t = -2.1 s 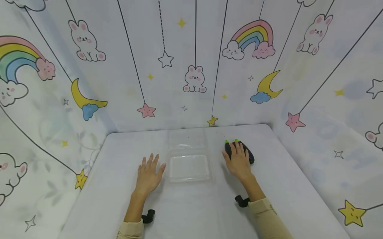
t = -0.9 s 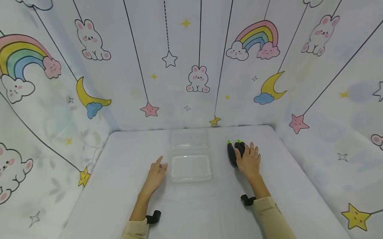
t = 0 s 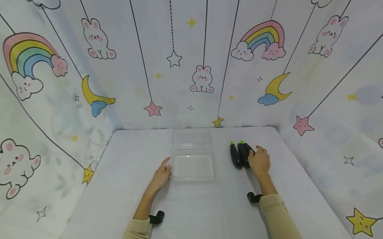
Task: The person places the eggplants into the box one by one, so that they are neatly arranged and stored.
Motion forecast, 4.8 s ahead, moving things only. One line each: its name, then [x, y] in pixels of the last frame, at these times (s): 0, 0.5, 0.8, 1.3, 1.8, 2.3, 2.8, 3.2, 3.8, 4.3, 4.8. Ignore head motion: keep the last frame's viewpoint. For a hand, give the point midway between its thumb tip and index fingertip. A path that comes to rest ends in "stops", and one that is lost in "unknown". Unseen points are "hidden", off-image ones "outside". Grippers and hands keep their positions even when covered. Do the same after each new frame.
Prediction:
dark eggplant with green stem: [250, 151] [250, 150] [250, 150] [250, 147] [249, 142] [247, 138] [240, 138] [234, 139] [226, 141] [218, 143] [211, 144]
right hand: [257, 149] [255, 150] [255, 151] [256, 148] [255, 144] [253, 141] [247, 139] [241, 140] [234, 142] [225, 144] [217, 145]

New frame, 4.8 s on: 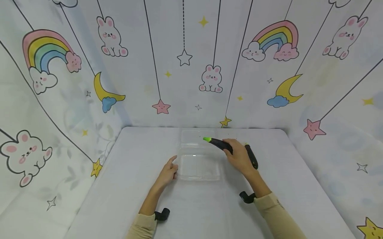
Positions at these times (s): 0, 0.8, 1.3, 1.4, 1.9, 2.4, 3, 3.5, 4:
dark eggplant with green stem: [219, 144] [209, 148] [204, 150] [204, 151] [201, 152] stops
right hand: [225, 145] [215, 148] [210, 151] [209, 151] [206, 152] stops

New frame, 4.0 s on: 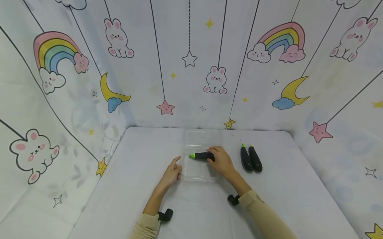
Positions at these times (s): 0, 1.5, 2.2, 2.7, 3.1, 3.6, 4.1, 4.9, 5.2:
dark eggplant with green stem: [255, 158] [255, 158] [255, 158] [255, 158] [253, 155] [253, 154] [254, 151] [248, 143] [246, 142]
right hand: [209, 155] [232, 147] [248, 150] [256, 153] [258, 157] [258, 156] [260, 153] [255, 145] [252, 144]

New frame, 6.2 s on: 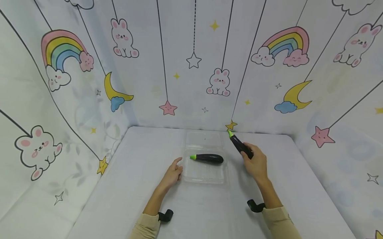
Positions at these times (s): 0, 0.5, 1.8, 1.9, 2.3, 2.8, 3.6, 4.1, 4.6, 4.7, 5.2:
dark eggplant with green stem: [241, 145] [235, 147] [215, 156] [214, 157] [210, 159] [207, 162] stops
right hand: [245, 148] [239, 150] [221, 158] [219, 158] [216, 161] [213, 164] [210, 167] [210, 166] [210, 166] [210, 166] [210, 162]

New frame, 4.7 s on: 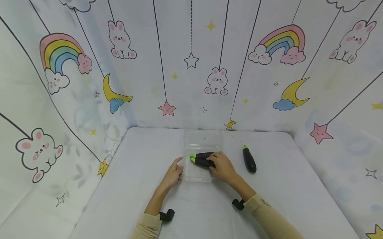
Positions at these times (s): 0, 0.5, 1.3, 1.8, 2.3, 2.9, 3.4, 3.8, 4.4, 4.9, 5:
right hand: [210, 165] [210, 161] [235, 150] [248, 150] [251, 152] [252, 156] [251, 156] [252, 156] [251, 154] stops

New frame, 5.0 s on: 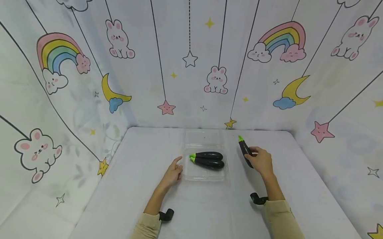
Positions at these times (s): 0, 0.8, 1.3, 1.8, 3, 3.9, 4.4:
dark eggplant with green stem: [246, 151] [243, 149] [237, 149] [230, 151] [217, 157] [207, 166] [205, 169]
right hand: [250, 151] [247, 150] [241, 152] [234, 153] [221, 159] [211, 167] [210, 170]

